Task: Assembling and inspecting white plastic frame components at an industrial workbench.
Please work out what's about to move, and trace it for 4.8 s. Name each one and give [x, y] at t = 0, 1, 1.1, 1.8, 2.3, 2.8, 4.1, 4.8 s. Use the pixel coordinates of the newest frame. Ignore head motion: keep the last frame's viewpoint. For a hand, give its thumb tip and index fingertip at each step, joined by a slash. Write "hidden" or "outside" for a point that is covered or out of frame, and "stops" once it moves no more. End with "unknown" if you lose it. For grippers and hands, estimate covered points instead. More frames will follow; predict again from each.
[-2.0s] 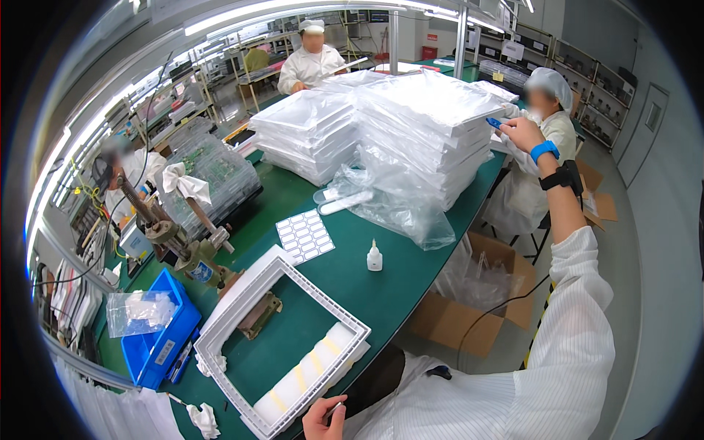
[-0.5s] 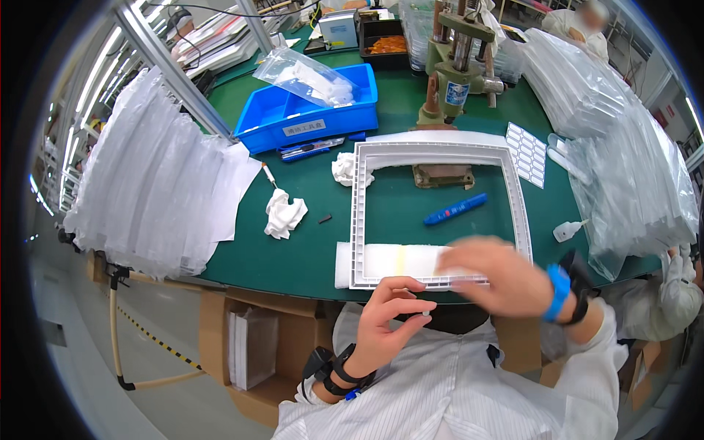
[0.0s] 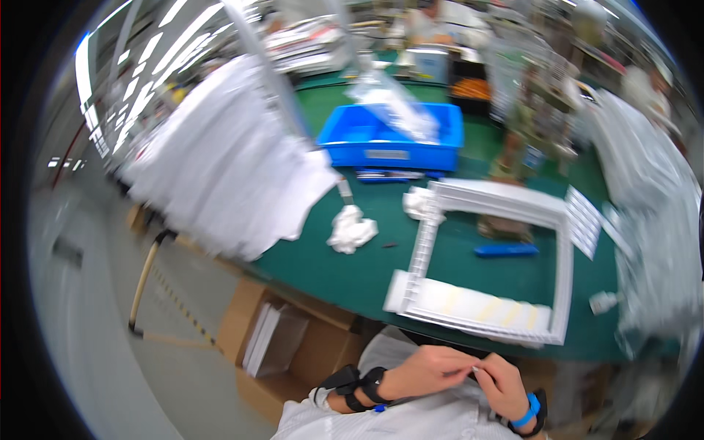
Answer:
small silver metal rod: [475, 370] hidden hidden [460, 405] [446, 394] [450, 378] [491, 367] [501, 357]
left hand: [465, 371]/[475, 361] [444, 389]/[452, 374] [448, 388]/[457, 376] [451, 403]/[461, 395] [442, 386]/[451, 380] [442, 376]/[452, 369] [500, 202]/[499, 201] [500, 257]/[513, 246]
right hand: [478, 373]/[474, 367] [450, 388]/[449, 382] [454, 390]/[454, 385] [458, 414]/[464, 411] [446, 398]/[449, 392] [451, 386]/[448, 380] [490, 368]/[485, 360] [500, 362]/[494, 354]

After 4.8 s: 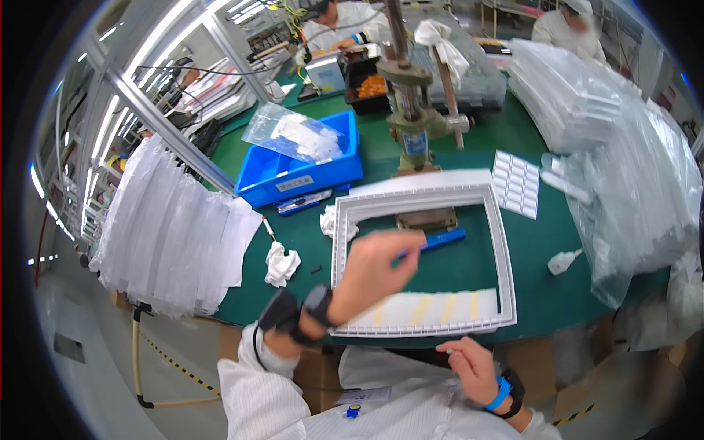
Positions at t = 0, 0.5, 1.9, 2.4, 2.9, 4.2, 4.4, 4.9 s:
blue marker pen: [433, 242] [433, 242] [433, 242] [433, 242] [433, 242] [428, 238] [428, 237] [439, 307]
small silver metal rod: [451, 351] [449, 366] [446, 373] [457, 373] [487, 376] [508, 361] [505, 358] [515, 335]
left hand: [410, 254]/[419, 238] [426, 369]/[440, 351] [435, 377]/[448, 363] [447, 375]/[461, 362] [469, 298]/[477, 292] [461, 236]/[466, 223] [418, 247]/[415, 232] [438, 301]/[459, 270]
right hand: [451, 356]/[442, 350] [440, 369]/[442, 361] [444, 371]/[447, 371] [456, 369]/[461, 371] [480, 371]/[490, 372] [500, 359]/[510, 357] [499, 356]/[507, 353] [506, 338]/[506, 328]

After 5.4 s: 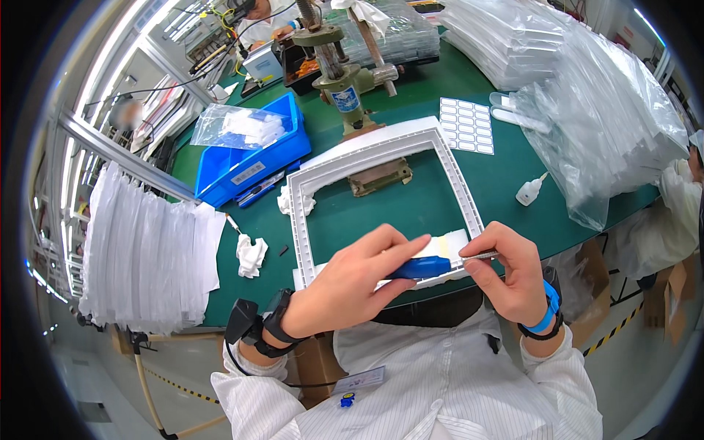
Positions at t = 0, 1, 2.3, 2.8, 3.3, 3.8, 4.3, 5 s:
blue marker pen: [409, 268] [409, 219] [393, 204] stops
small silver metal rod: [479, 256] [503, 243] [460, 293] [434, 326] [432, 331] [430, 335] [432, 338] [429, 324]
left hand: [407, 282]/[430, 241] [410, 230]/[409, 213] [429, 306]/[443, 284] [410, 332]/[417, 315] [405, 346]/[416, 332] stops
right hand: [471, 261]/[469, 255] [489, 249]/[487, 242] [449, 298]/[451, 288] [422, 330]/[424, 323] [416, 352]/[416, 347] [421, 340]/[425, 333] [422, 340]/[424, 335] [422, 339]/[419, 339]

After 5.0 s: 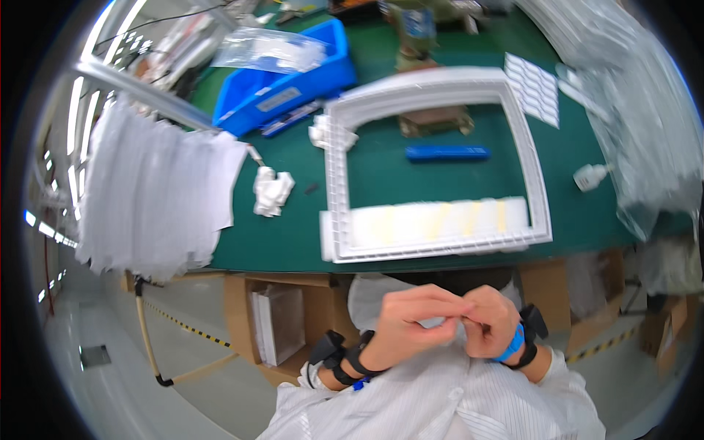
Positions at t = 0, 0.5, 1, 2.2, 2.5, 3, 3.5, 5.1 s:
small silver metal rod: [478, 301] [476, 290] hidden hidden [464, 300] [463, 315] [441, 341] [443, 350]
left hand: [451, 319]/[468, 307] [458, 294]/[463, 281] [456, 294]/[460, 278] [436, 306]/[452, 289] [442, 306]/[455, 290] [438, 319]/[449, 308] [432, 344]/[444, 331] [431, 354]/[448, 342]
right hand: [464, 316]/[463, 316] [469, 290]/[467, 286] [463, 285]/[466, 284] [451, 300]/[447, 297] [457, 301]/[453, 301] [456, 318]/[450, 311] [446, 339]/[439, 357] [447, 348]/[446, 365]

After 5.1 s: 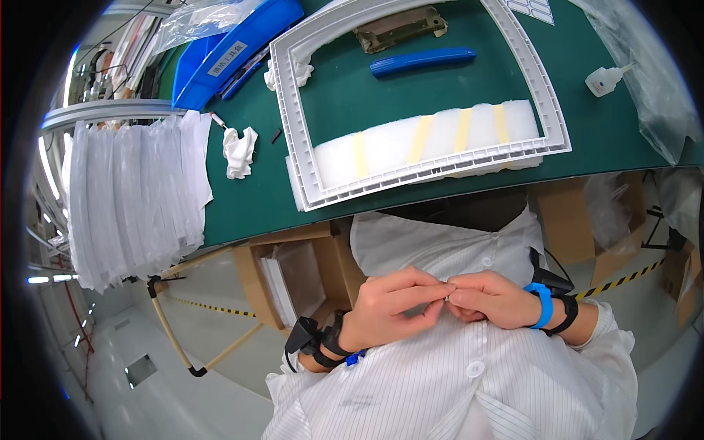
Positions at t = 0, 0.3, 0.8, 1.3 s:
left hand: [435, 303]/[452, 288] [435, 303]/[451, 289] [434, 307]/[454, 297] [425, 254]/[446, 242]
right hand: [452, 294]/[455, 315] [450, 304]/[443, 319] [447, 310]/[450, 328] [448, 304]/[457, 323]

